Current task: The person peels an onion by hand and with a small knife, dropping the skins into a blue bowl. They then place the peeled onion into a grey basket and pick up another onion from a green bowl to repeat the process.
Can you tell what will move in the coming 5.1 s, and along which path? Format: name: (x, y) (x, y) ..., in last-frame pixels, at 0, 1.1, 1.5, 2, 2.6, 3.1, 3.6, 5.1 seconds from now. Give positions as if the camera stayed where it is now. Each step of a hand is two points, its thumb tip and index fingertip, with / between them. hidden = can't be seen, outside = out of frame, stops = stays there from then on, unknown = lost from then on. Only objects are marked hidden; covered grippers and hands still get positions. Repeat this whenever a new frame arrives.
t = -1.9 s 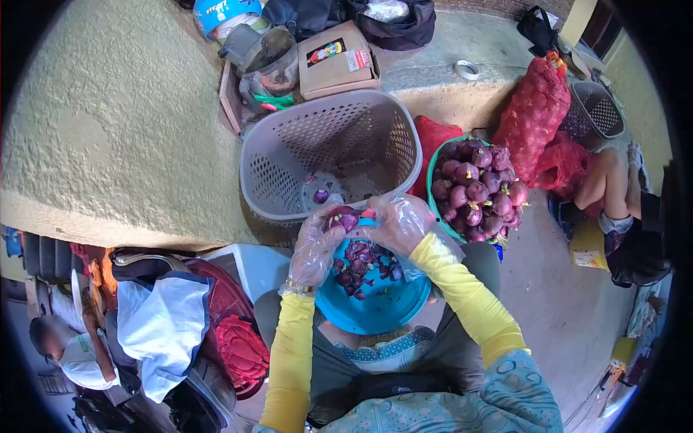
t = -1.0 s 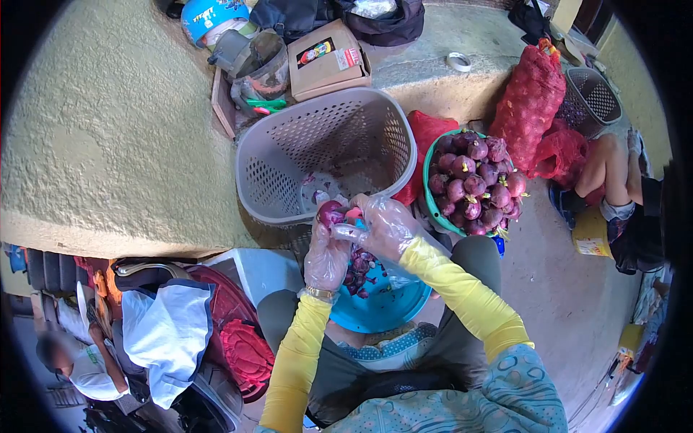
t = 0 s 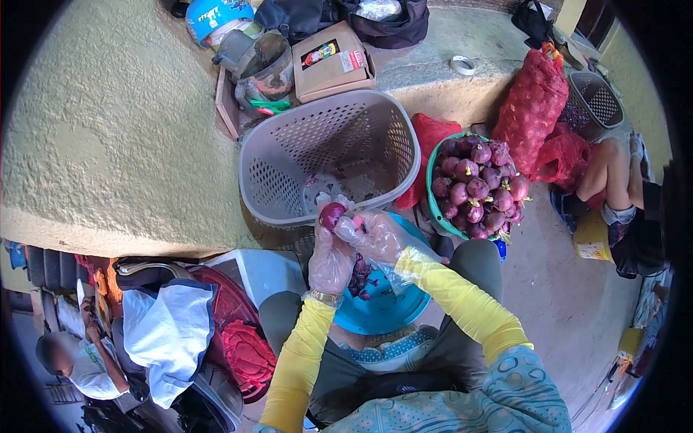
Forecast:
small peeled red onion: (332, 216) (332, 222) (332, 221) (338, 217) (317, 214) (321, 213) (324, 216) (295, 217)
small red-handled knife: (356, 222) (361, 218) (362, 218) (364, 212) (342, 218) (341, 218) (342, 218) hidden
left hand: (317, 229)/(328, 204) (327, 235)/(318, 203) (330, 235)/(318, 205) (334, 231)/(327, 200) (313, 223)/(308, 203) (318, 224)/(311, 203) (322, 225)/(313, 201) (281, 219)/(297, 206)
right hand: (337, 225)/(355, 235) (343, 237)/(369, 219) (344, 238)/(369, 220) (347, 230)/(372, 213) (349, 230)/(336, 196) (347, 232)/(336, 199) (347, 231)/(335, 199) (374, 250)/(371, 254)

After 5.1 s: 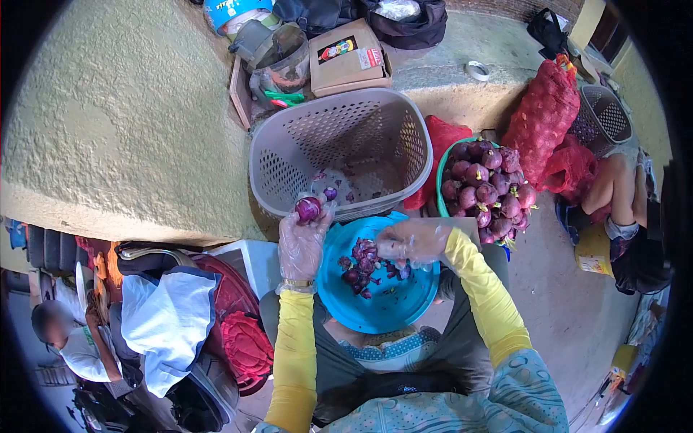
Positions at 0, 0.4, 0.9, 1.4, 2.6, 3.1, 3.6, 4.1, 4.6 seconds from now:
small peeled red onion: (309, 209) (313, 208) (325, 207) (334, 209) (350, 178) stops
red onion with green sprout: hidden hidden hidden hidden hidden (505, 155) (501, 154) (362, 221) (351, 220)
left hand: (292, 211)/(308, 199) (296, 211)/(310, 200) (330, 222)/(317, 193) (329, 213)/(330, 199) (320, 215)/(330, 205) (320, 214)/(329, 205) (324, 213)/(332, 203) (343, 226)/(355, 206) (346, 225)/(349, 205)
right hand: (384, 248)/(379, 252) (385, 253)/(386, 255) (393, 255)/(394, 252) (400, 264)/(396, 261) (504, 165)/(510, 139) (501, 168)/(509, 142) (495, 166)/(502, 135) (359, 242)/(356, 205) (364, 222)/(365, 206)

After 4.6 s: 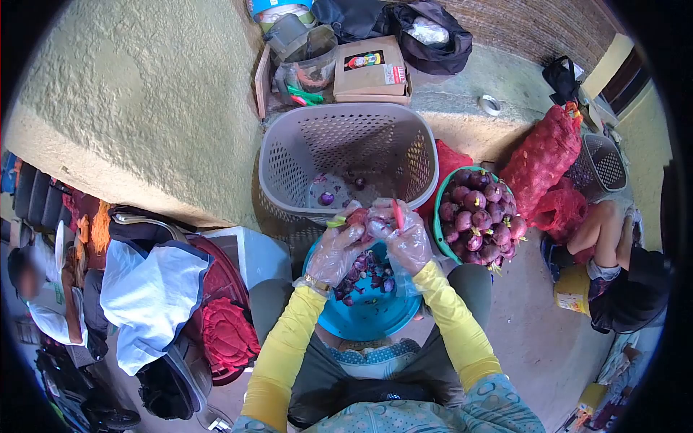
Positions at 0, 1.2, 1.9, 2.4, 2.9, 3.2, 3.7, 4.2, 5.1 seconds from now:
red onion with green sprout: (360, 222) (352, 216) (348, 223) (327, 215) (339, 215) (347, 215) (344, 217) (342, 217) (348, 224)
small red-handled knife: (397, 213) (392, 218) (380, 219) (380, 231) (381, 219) (384, 218) (378, 217) stops
left hand: (355, 226)/(358, 208) (358, 233)/(345, 201) (347, 219)/(347, 208) (317, 209)/(322, 202) (328, 212)/(336, 202) (340, 217)/(347, 206) (328, 213)/(342, 205) (330, 213)/(344, 205) (340, 216)/(345, 207)
right hand: (372, 226)/(375, 211) (368, 226)/(367, 221) (368, 229)/(368, 222) (365, 249)/(368, 250) (351, 247)/(364, 215) (356, 233)/(363, 211) (350, 238)/(364, 205) (353, 237)/(359, 220) (359, 235)/(357, 217)

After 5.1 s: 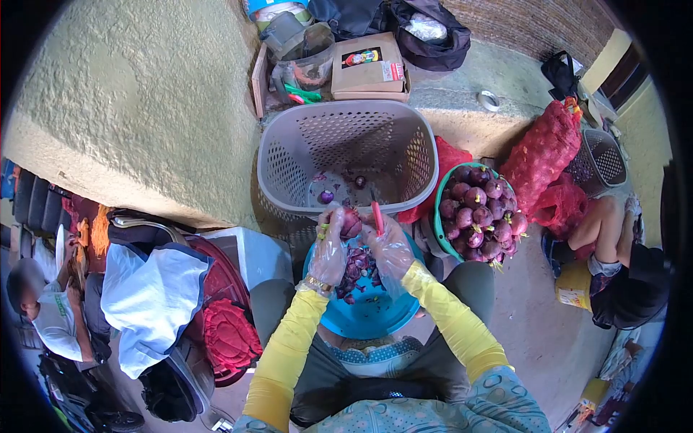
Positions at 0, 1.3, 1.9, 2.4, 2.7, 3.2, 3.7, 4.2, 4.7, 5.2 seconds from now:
red onion with green sprout: (348, 223) (346, 234) (325, 227) (330, 230) (342, 230) (339, 225) (333, 225) (344, 232) (311, 220) (310, 215)
small red-handled knife: (377, 214) (370, 228) (372, 245) (377, 224) (370, 229) (376, 222) (375, 224) (377, 227) (396, 214) (369, 248)
left hand: (340, 215)/(344, 206) (341, 215)/(348, 220) (306, 204)/(323, 210) (322, 214)/(328, 211) (333, 217)/(341, 213) (346, 223)/(341, 208) (336, 216)/(336, 208) (346, 223)/(352, 219) (316, 214)/(318, 208) (316, 210)/(313, 203)
right hand: (360, 234)/(357, 216) (356, 243)/(358, 234) (366, 264)/(368, 257) (351, 252)/(360, 233) (347, 244)/(355, 227) (357, 245)/(359, 231) (356, 243)/(357, 225) (359, 232)/(360, 225) (374, 217)/(374, 225) (366, 266)/(373, 255)

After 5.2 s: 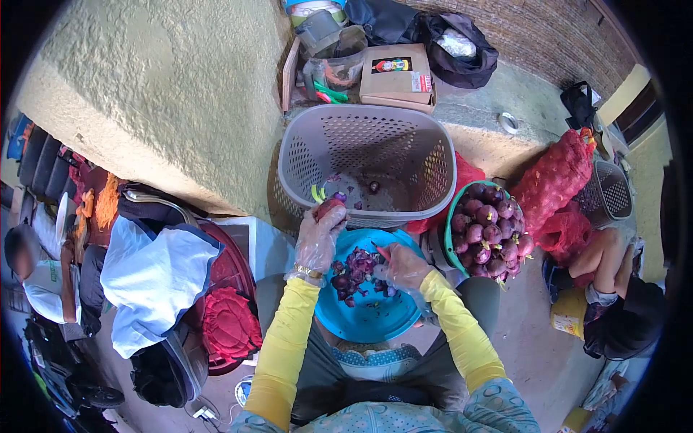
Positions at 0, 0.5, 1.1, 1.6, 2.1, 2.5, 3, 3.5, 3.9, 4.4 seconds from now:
red onion with green sprout: (330, 213) (340, 218) (343, 211) stops
small red-handled knife: (382, 252) (397, 231) (386, 231) (381, 224) (374, 221) (372, 221) (370, 219) (366, 217) stops
left hand: (338, 208)/(333, 202) (354, 227)/(331, 200) (351, 226)/(340, 195) (353, 224)/(344, 192) (359, 226)/(348, 198) (358, 226)/(348, 197) (357, 221)/(346, 193) (355, 219)/(344, 195) stops
right hand: (377, 270)/(385, 260) (399, 246)/(396, 231) (393, 252)/(399, 230) (384, 239)/(390, 220) (378, 241)/(389, 213) (374, 243)/(385, 214) (375, 252)/(383, 214) (370, 247)/(379, 210) (367, 242)/(375, 209) (367, 245)/(374, 216)

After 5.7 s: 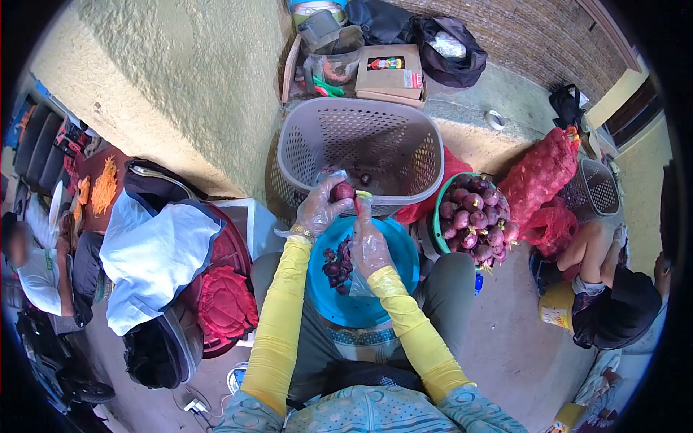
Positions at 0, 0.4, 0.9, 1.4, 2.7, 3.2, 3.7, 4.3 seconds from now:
red onion with green sprout: (342, 193) (342, 188) (340, 191) (341, 192) (333, 190) (337, 235) hidden hidden
small red-handled knife: (357, 205) (355, 201) (351, 202) (353, 204) (381, 162) (375, 198) (374, 183) (338, 198)
large grey perforated basket: (361, 157) (361, 157) (361, 157) (361, 157) (360, 153) (359, 176) (359, 178) (358, 186)
left hand: (350, 205)/(343, 179) (347, 191)/(338, 171) (342, 184)/(338, 176) (345, 184)/(342, 179) (347, 197)/(341, 182) (346, 251)/(355, 221) (345, 248)/(353, 220) (348, 231)/(347, 220)
right hand: (359, 230)/(368, 201) (354, 227)/(368, 197) (352, 230)/(365, 197) (350, 241)/(365, 202) (383, 171)/(393, 176) (380, 205)/(387, 206) (374, 189)/(380, 190) (336, 205)/(340, 202)

